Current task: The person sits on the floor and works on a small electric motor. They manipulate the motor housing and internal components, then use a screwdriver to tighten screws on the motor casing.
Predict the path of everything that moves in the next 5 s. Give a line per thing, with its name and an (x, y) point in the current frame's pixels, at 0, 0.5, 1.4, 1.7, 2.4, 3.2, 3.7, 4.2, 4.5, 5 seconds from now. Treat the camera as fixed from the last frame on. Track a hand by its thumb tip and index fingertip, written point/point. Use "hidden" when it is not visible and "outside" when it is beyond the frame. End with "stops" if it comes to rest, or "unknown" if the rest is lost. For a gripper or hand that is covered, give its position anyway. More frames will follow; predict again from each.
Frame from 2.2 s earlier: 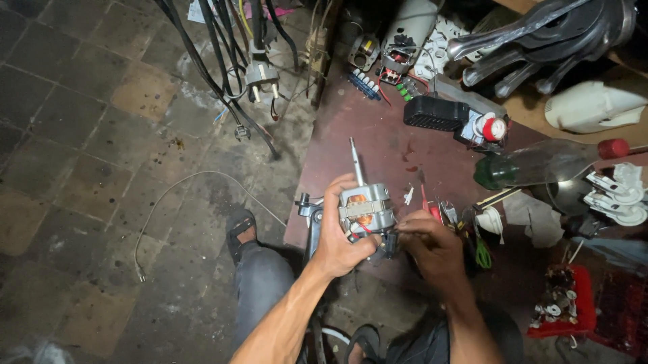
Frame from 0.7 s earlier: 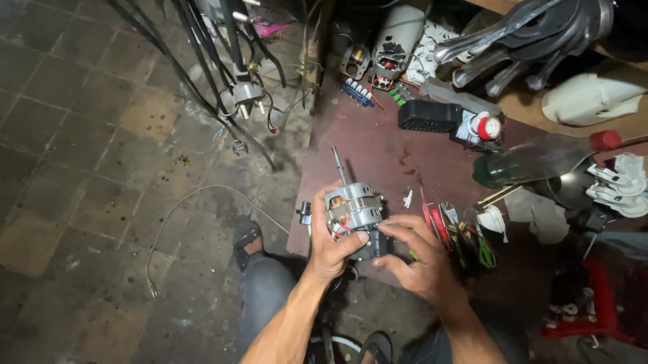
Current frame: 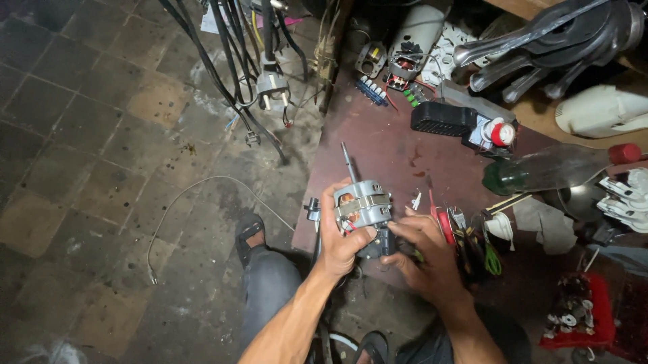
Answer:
left hand: (372, 231)/(349, 186) (373, 227)/(348, 187) (386, 230)/(359, 173) (371, 207)/(358, 175) (371, 208)/(359, 174) (383, 220)/(360, 174) (383, 223)/(361, 175) (373, 214)/(369, 176) (358, 200)/(372, 181) (351, 188)/(369, 179)
right hand: (383, 257)/(392, 226) (392, 243)/(393, 223) (400, 225)/(400, 200) (428, 211)/(423, 188) (403, 208)/(404, 195) (404, 211)/(420, 203) (404, 217)/(429, 214) (401, 217)/(414, 201) (401, 211)/(406, 191) (395, 211)/(402, 185)

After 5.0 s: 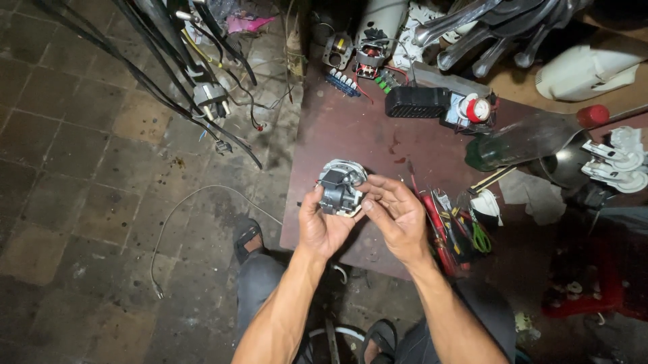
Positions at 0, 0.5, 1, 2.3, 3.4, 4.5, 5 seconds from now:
left hand: (323, 185)/(342, 173) (353, 207)/(334, 169) (368, 216)/(331, 167) (354, 211)/(325, 166) (351, 202)/(329, 169) (347, 203)/(320, 175) (355, 205)/(325, 178)
right hand: (365, 203)/(370, 176) (381, 221)/(380, 183) (372, 223)/(374, 192) (388, 208)/(387, 193) (378, 202)/(368, 194) stops

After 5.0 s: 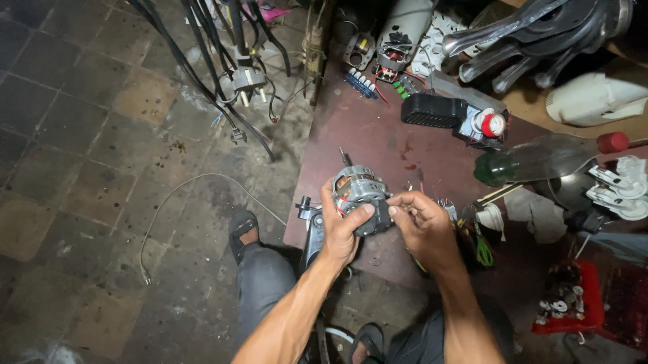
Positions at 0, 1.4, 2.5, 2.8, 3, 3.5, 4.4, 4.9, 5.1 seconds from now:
left hand: (373, 208)/(342, 178) (354, 197)/(334, 175) (360, 195)/(350, 191) (364, 195)/(358, 188) (361, 191)/(356, 189) (350, 192)/(351, 187) (357, 192)/(356, 191) (349, 191)/(352, 188) (348, 189)/(351, 187)
right hand: (392, 209)/(387, 200) (382, 217)/(381, 196) (385, 209)/(385, 185) (389, 208)/(386, 187) (385, 208)/(385, 186) (383, 207)/(387, 185) (381, 219)/(390, 196) (388, 211)/(385, 195) (386, 212)/(384, 194)

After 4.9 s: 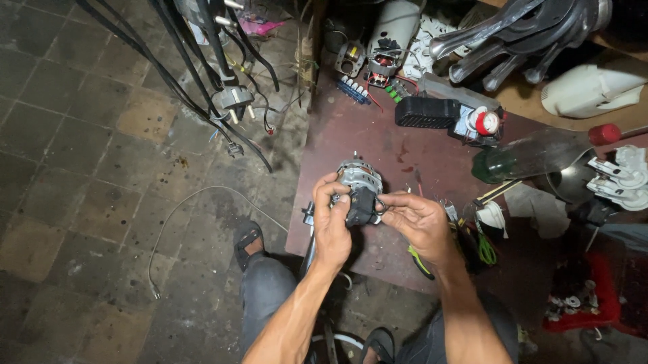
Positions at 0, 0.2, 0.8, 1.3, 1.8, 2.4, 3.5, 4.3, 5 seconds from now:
left hand: (343, 198)/(346, 194) (342, 195)/(345, 193) (340, 196)/(331, 189) (337, 193)/(331, 196) (340, 197)/(324, 195) (349, 205)/(322, 177) (355, 212)/(322, 175) (352, 206)/(320, 175) (344, 199)/(333, 176)
right hand: (383, 215)/(379, 199) (382, 216)/(379, 198) (373, 212)/(370, 193) (375, 212)/(372, 196) (373, 211)/(369, 194) (368, 212)/(375, 183) (373, 214)/(371, 190) (372, 205)/(368, 183) (447, 240)/(451, 232)

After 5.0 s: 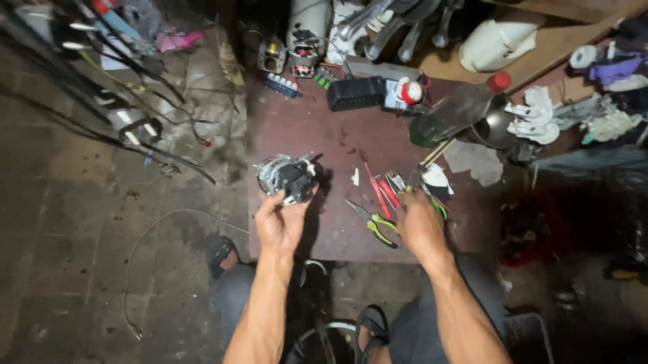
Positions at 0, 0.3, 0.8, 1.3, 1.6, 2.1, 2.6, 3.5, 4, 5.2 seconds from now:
red-handled screwdriver: (399, 215) (402, 216) (400, 226) (351, 235) (331, 232) (333, 227) (345, 237) (374, 206) (388, 205) hidden
left hand: (287, 193)/(272, 174) (293, 197)/(282, 170) (292, 197)/(265, 167) (303, 196)/(268, 170) (307, 192)/(264, 175) (309, 197)/(267, 175) (316, 202)/(273, 175) (311, 195)/(267, 176) (315, 200)/(272, 168) (282, 186)/(276, 169)
right hand: (399, 208)/(401, 200) (405, 239)/(402, 214) (397, 233)/(398, 221) (353, 246)/(351, 223) (329, 242)/(331, 217) (336, 231)/(335, 211) (344, 220)/(336, 217) (375, 214)/(372, 211) (381, 212)/(388, 206) (332, 178)/(331, 165)

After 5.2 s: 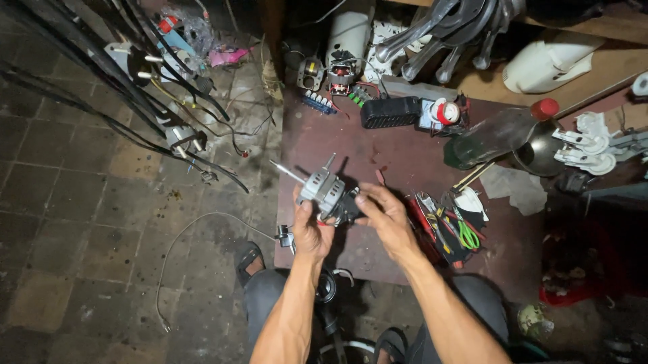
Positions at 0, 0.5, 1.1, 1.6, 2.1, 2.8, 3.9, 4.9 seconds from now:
fan stand with black neck bracket: (322, 281) (322, 281) (322, 281) (322, 281) (322, 281) (312, 269) (307, 314) outside
left hand: (310, 201)/(306, 183) (303, 196)/(308, 178) (291, 191)/(308, 174) (283, 187)/(305, 173) (289, 186)/(314, 171) (301, 228)/(282, 230) (308, 261)/(299, 272) outside/(363, 359)
right hand: (360, 196)/(360, 183) (368, 192)/(362, 186) (364, 211)/(362, 185) (359, 213)/(358, 189) (348, 226)/(368, 172) (386, 179)/(391, 181) (419, 217)/(398, 217) (590, 349)/(505, 283)

